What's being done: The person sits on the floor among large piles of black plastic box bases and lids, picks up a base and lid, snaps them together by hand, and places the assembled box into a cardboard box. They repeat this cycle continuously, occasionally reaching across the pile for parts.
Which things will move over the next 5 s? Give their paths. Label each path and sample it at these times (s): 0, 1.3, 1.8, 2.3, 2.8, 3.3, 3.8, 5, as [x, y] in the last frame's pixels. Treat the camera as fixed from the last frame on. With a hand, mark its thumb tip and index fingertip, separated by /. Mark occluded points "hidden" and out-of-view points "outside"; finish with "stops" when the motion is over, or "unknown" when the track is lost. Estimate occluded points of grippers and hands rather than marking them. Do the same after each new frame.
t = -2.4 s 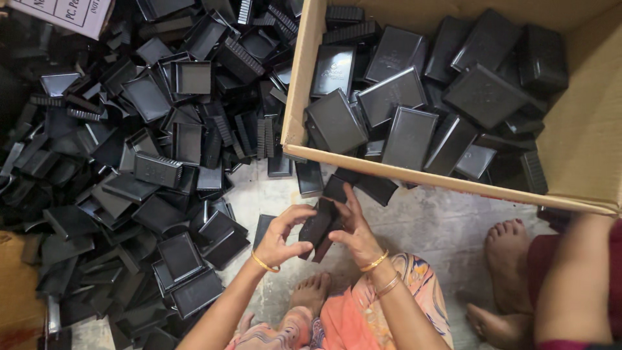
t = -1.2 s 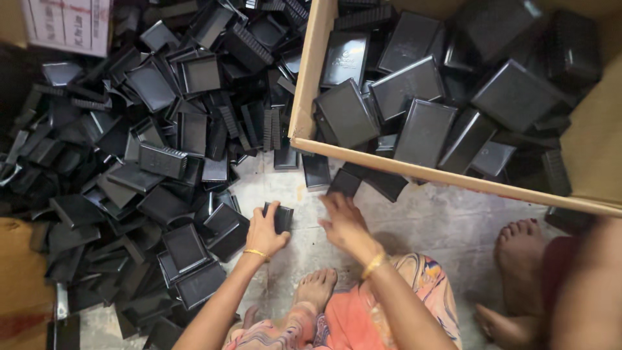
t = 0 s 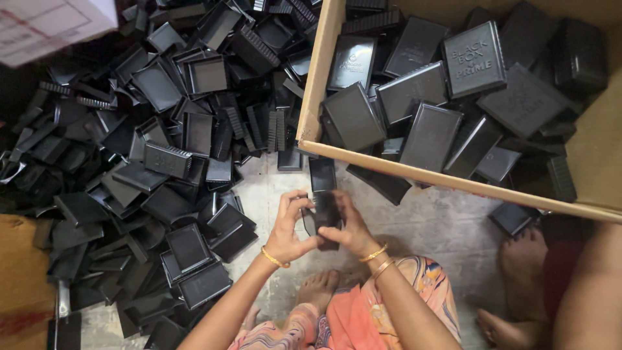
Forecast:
black plastic box half: [313, 216] [318, 197] [409, 125] stops
black plastic box half: [328, 212] [344, 215] [364, 206] [346, 215] [342, 207] [351, 227] [573, 51] [573, 51]
black plastic box half: [290, 157] [290, 157] [295, 159] [283, 193] [335, 217] hidden hidden hidden
black plastic box half: [323, 174] [323, 174] [323, 174] [323, 174] [323, 174] [323, 174] [300, 207] [336, 219]
black plastic box half: [383, 184] [383, 184] [383, 184] [383, 184] [383, 184] [383, 184] [379, 181] [350, 213]
left hand: [319, 241]/[311, 207] [304, 215]/[299, 185] [293, 154]/[292, 142] [295, 206]/[278, 190] [338, 242]/[336, 200] [311, 227]/[308, 194] [304, 228]/[303, 212] [333, 241]/[334, 209]
right hand: [321, 230]/[329, 194] [357, 202]/[341, 196] [381, 192]/[379, 186] [360, 197]/[360, 186] [361, 203]/[368, 176] [373, 235]/[388, 211] [374, 204]/[383, 183] [355, 229]/[370, 181]

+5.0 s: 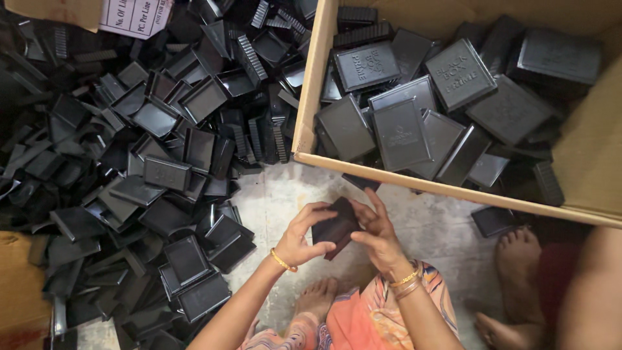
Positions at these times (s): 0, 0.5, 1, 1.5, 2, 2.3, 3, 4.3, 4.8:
black plastic box half: [332, 227] [342, 231] [378, 154] [429, 46] stops
black plastic box half: [362, 182] [362, 182] [362, 182] [355, 182] [347, 204] [346, 234] [362, 217] [357, 232] [358, 229]
black plastic box half: [204, 99] [204, 99] [204, 99] [204, 99] [208, 110] [201, 135] [338, 222] hidden hidden
black plastic box half: hidden hidden hidden [254, 177] [316, 202] stops
left hand: [330, 249]/[330, 217] [344, 267]/[340, 222] [257, 180]/[252, 163] [268, 219]/[259, 205] [225, 138]/[211, 108] [242, 152]/[226, 126] [347, 249]/[332, 204] [337, 248]/[331, 219] [323, 243]/[329, 211]
right hand: [351, 237]/[365, 189] [361, 224]/[369, 194] [424, 215]/[418, 206] [350, 203]/[357, 180] [353, 225]/[346, 199] [345, 243]/[360, 204] [371, 234]/[385, 184] [380, 236]/[383, 217] [374, 234]/[381, 224]

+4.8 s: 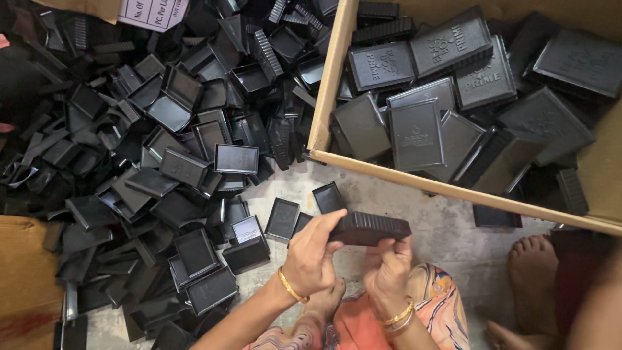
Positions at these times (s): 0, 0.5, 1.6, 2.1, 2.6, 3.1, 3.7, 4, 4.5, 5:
black plastic box half: [369, 228] [397, 213] [344, 257] [341, 249] [358, 238] [358, 248] hidden hidden hidden hidden
black plastic box half: [328, 198] [328, 198] [328, 198] [328, 198] [328, 198] [328, 198] [329, 202] [345, 193] [367, 227] [347, 227]
black plastic box half: [283, 218] [283, 218] [283, 218] [283, 218] [283, 218] [283, 218] [283, 216] [283, 231] stops
black plastic box half: [236, 159] [236, 159] [236, 159] [236, 159] [236, 159] [236, 159] [236, 159] [233, 159] [232, 212] [327, 236]
left hand: [334, 241]/[341, 209] [322, 218]/[316, 191] [350, 283]/[347, 237] [335, 286]/[330, 219] [352, 285]/[347, 222] [332, 262]/[335, 232] [287, 220]/[294, 191] [247, 178]/[243, 158] [266, 223]/[242, 203] [327, 256]/[330, 218]
right hand: [384, 234]/[392, 225] [396, 230]/[384, 213] [354, 281]/[356, 245] [357, 281]/[366, 230] [382, 233]/[383, 208] [390, 258]/[389, 237] [320, 227]/[326, 200] [338, 217]/[352, 204] [372, 237]/[389, 212] [354, 250]/[357, 203]

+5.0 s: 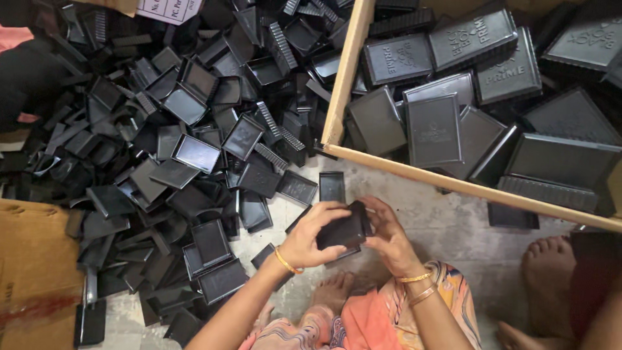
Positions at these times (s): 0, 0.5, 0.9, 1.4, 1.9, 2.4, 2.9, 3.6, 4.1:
black plastic box half: [358, 222] [367, 220] [419, 206] [500, 145] stops
black plastic box half: [310, 224] [310, 224] [310, 224] [331, 248] [367, 229] [345, 232] [353, 226] [356, 227] [531, 51]
black plastic box half: [297, 221] [297, 221] [297, 221] [297, 221] [297, 221] [297, 221] [297, 221] [297, 221] [325, 217]
black plastic box half: hidden hidden hidden [245, 204] [292, 220] [331, 235] hidden hidden hidden
left hand: [338, 249]/[341, 212] [355, 255]/[351, 216] [300, 210]/[294, 187] [272, 217]/[259, 208] [286, 239]/[288, 207] [344, 256]/[334, 204] [349, 263]/[340, 212] [330, 237]/[329, 214] [302, 236]/[302, 202]
right hand: [365, 244]/[369, 198] [394, 219]/[393, 193] [409, 261]/[421, 231] [344, 246]/[331, 225] [363, 248]/[379, 205] [348, 263]/[356, 211] [375, 236]/[380, 196] [377, 244]/[382, 222] [338, 223]/[331, 203]

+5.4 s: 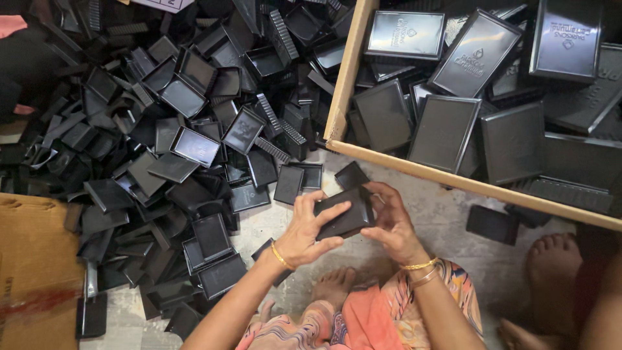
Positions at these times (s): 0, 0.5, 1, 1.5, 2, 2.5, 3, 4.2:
black plastic box half: [360, 207] [349, 209] [349, 224] [440, 149] [564, 45] [564, 45] [564, 45] hidden
black plastic box half: [352, 177] [352, 177] [352, 177] [352, 177] [349, 191] [358, 209] [344, 212] [526, 143]
black plastic box half: [249, 196] [249, 196] [249, 196] [258, 197] [282, 199] [329, 218] hidden hidden
black plastic box half: [267, 258] [267, 258] [267, 258] [267, 258] [267, 258] [267, 258] [267, 258] [305, 236]
left hand: [342, 244]/[346, 204] [328, 223]/[327, 193] [344, 234]/[317, 234] [263, 188]/[258, 181] [295, 213]/[285, 184] [338, 244]/[339, 206] [344, 243]/[347, 205] [323, 248]/[319, 222]
right hand: [363, 235]/[372, 186] [364, 216]/[366, 193] [360, 229]/[362, 215] [387, 197]/[400, 182] [349, 211]/[355, 191] [362, 238]/[366, 187] [358, 237]/[363, 190] [320, 239]/[332, 211]

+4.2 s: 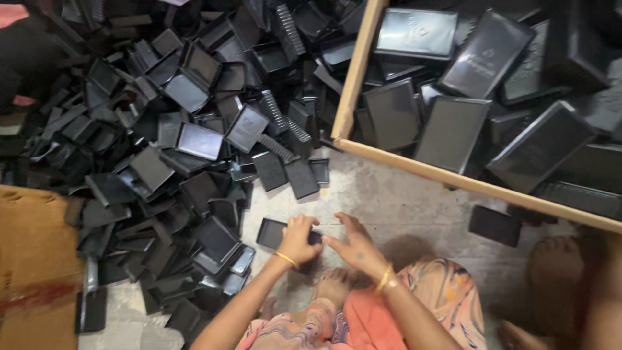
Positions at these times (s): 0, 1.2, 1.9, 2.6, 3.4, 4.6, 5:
black plastic box half: [309, 237] [338, 220] [600, 47] [600, 47] [600, 47] hidden hidden
black plastic box half: [273, 234] hidden [329, 233] [382, 220] [401, 233] [408, 235] [404, 240]
black plastic box half: [199, 141] [199, 141] [199, 141] [199, 141] [224, 140] [410, 233] hidden
left hand: [325, 248]/[321, 222] [340, 234]/[338, 201] [334, 227]/[331, 193] [272, 169]/[252, 149] [261, 168]/[253, 160] [407, 277]/[407, 225] [375, 258]/[381, 229]
right hand: [323, 239]/[335, 211] [359, 211]/[362, 181] [502, 192]/[553, 172] [410, 198]/[386, 191] [425, 215]/[409, 197] [503, 253]/[491, 207] [432, 250]/[438, 217]

